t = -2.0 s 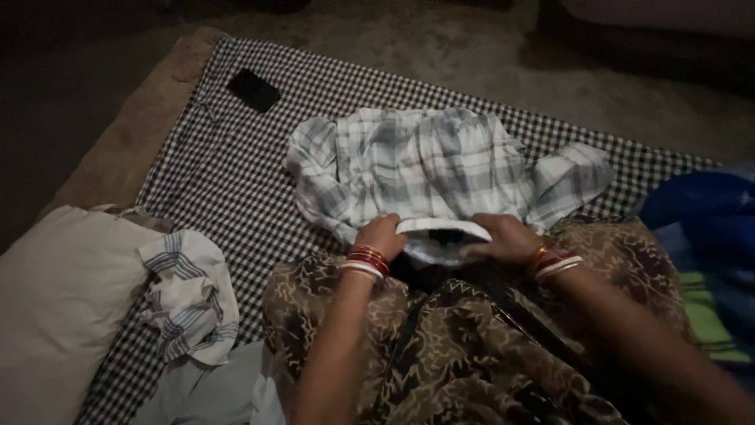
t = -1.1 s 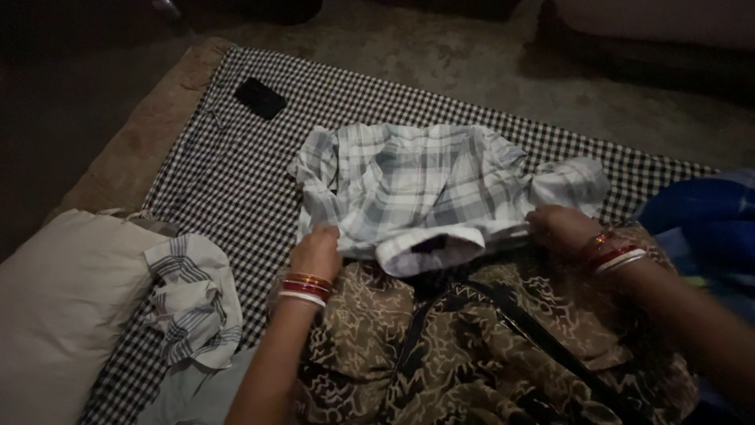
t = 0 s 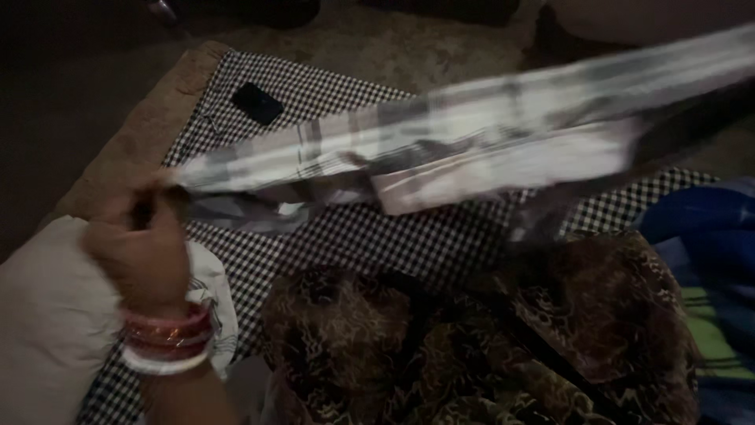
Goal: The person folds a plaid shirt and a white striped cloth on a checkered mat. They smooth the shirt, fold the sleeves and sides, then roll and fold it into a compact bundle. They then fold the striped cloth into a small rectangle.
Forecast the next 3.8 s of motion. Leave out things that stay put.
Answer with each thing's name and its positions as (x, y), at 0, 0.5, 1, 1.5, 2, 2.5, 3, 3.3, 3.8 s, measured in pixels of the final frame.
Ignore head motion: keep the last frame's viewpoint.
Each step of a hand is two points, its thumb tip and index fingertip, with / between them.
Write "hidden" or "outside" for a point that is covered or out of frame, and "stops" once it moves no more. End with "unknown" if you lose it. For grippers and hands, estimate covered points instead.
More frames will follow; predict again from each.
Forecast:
grey and white plaid shirt: (442, 142) (443, 165) (366, 56) (418, 183) stops
left hand: (174, 186)/(172, 178) (212, 108)/(209, 112) unknown
right hand: (688, 77)/(694, 81) (661, 30)/(667, 31) (594, 143)/(599, 141) (601, 199)/(602, 194) (569, 238)/(562, 232) (478, 263)/(473, 240) (471, 291)/(475, 289) (469, 289)/(471, 286) (468, 287)/(468, 282)

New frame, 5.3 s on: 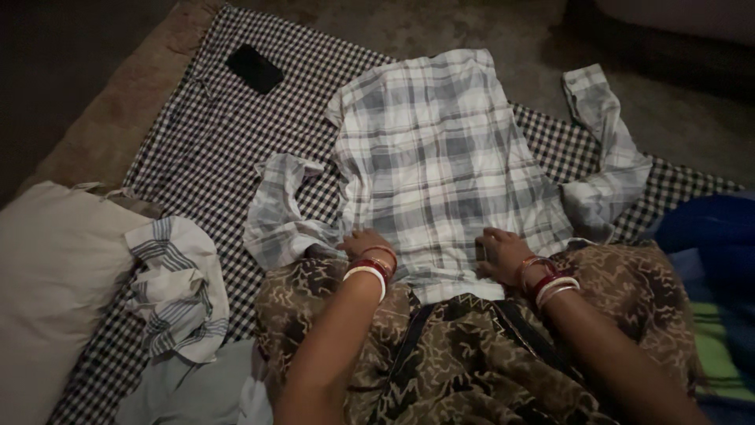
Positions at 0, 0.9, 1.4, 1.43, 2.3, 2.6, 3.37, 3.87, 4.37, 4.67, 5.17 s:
left hand: (382, 246)/(368, 233) (430, 233)/(397, 211) (443, 243)/(426, 214) (441, 242)/(423, 214) (440, 242)/(419, 213) (441, 242)/(420, 213) (439, 246)/(420, 213) (437, 246)/(417, 210) (364, 141)/(367, 152) (330, 135)/(327, 135) (317, 54)/(317, 52)
right hand: (482, 266)/(479, 237) (481, 263)/(479, 238) (482, 263)/(480, 239) (482, 263)/(480, 239) (481, 263)/(480, 241) (477, 243)/(478, 214) (462, 224)/(480, 185) (441, 213)/(449, 182) (445, 207)/(451, 177) stops

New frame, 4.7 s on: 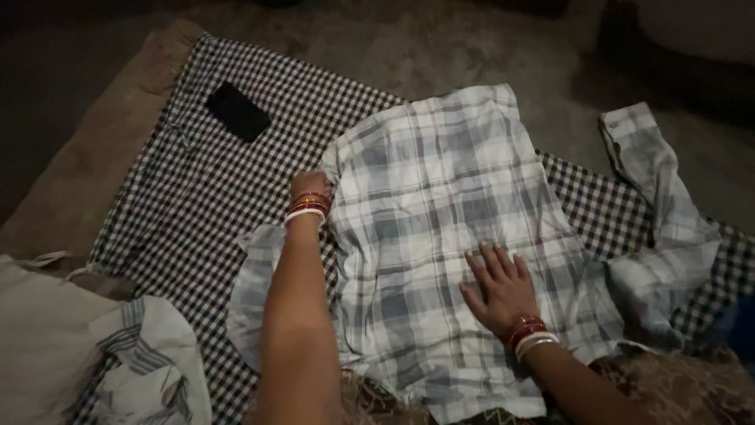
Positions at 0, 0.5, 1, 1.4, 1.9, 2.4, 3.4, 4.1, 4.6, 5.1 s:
left hand: (329, 184)/(325, 182) (311, 97)/(311, 95) (310, 140)/(301, 137) (323, 260)/(321, 276) (294, 324)/(281, 324) (424, 286)/(418, 246) (448, 240)/(438, 207) (412, 203)/(391, 177) (400, 169)/(378, 146) (376, 220)/(352, 196)

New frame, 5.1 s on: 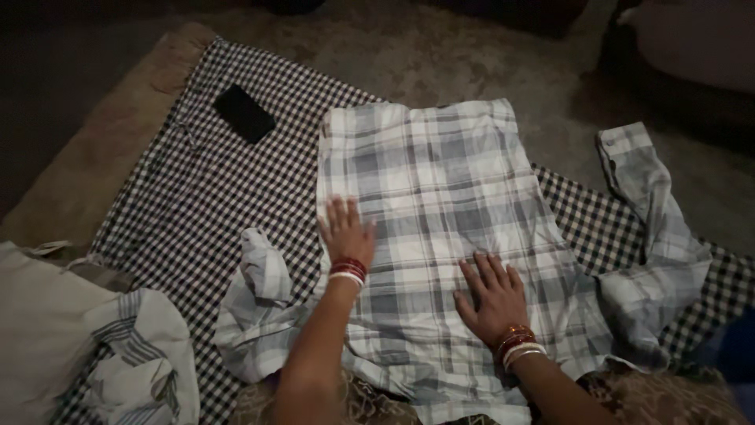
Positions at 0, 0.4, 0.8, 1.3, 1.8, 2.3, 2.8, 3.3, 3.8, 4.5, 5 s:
grey and white plaid shirt: (439, 257) (442, 259) (440, 259) (438, 258) (434, 271) (440, 256) (438, 260) (416, 272) (416, 268) (418, 266) (418, 262)
left hand: (374, 222)/(351, 198) (379, 229)/(358, 205) (366, 238)/(345, 218) (390, 333)/(372, 308) (407, 353)/(389, 336) (409, 344)/(391, 323) (416, 342)/(398, 317) (430, 307)/(409, 287) (448, 319)/(432, 274) (406, 254)/(406, 244) (398, 255)/(397, 257)
right hand: (459, 293)/(464, 259) (459, 294)/(465, 261) (460, 294)/(465, 260) (459, 295)/(464, 261) (519, 300)/(522, 269) (631, 275)/(667, 289) (638, 260)/(681, 251) (434, 350)/(420, 325) (435, 373)/(422, 351) (501, 361)/(520, 310) (517, 365)/(553, 318)

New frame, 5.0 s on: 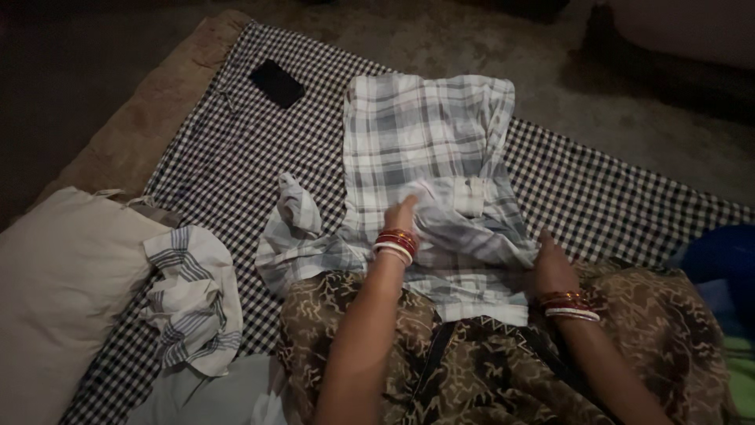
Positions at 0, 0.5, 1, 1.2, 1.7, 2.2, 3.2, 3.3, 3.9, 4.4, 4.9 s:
left hand: (413, 191)/(411, 198) (365, 170)/(373, 165) (336, 165)/(345, 152) (322, 162)/(336, 149) (334, 170)/(336, 158) (409, 239)/(380, 236) (410, 227)/(396, 227) (412, 227)/(394, 231) (416, 223)/(394, 238) stops
right hand: (515, 275)/(545, 236) (537, 260)/(539, 245) (541, 264)/(543, 245) (557, 259)/(558, 242) (531, 274)/(533, 263) (531, 278)/(548, 272) (500, 125)/(504, 130) (501, 111)/(507, 115) (479, 73)/(489, 61) (432, 126)/(434, 108) (461, 91)/(469, 82)

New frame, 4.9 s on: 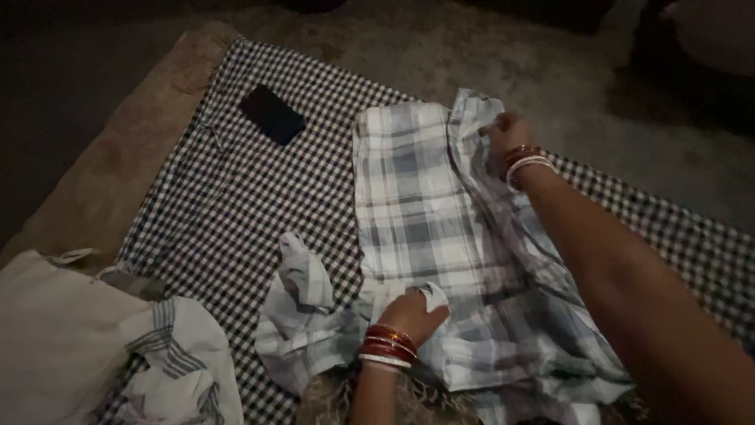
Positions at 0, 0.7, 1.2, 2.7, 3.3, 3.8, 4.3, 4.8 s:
grey and white plaid shirt: (452, 257) (456, 249) (455, 263) (461, 293) (461, 289) (460, 286) (454, 279) (445, 278)
left hand: (447, 311)/(419, 323) (450, 308)/(427, 322) (446, 297)/(420, 305) (255, 319)/(270, 280) (273, 310)/(288, 277) (278, 306)/(294, 273) (286, 300)/(299, 271) (306, 272)/(322, 258)
right hand: (489, 131)/(498, 119) (488, 84)/(501, 77) (525, 162)/(543, 133) outside/(530, 400) (568, 400)/(576, 372) (606, 405)/(596, 392) (588, 392)/(583, 374) (513, 226)/(512, 205)

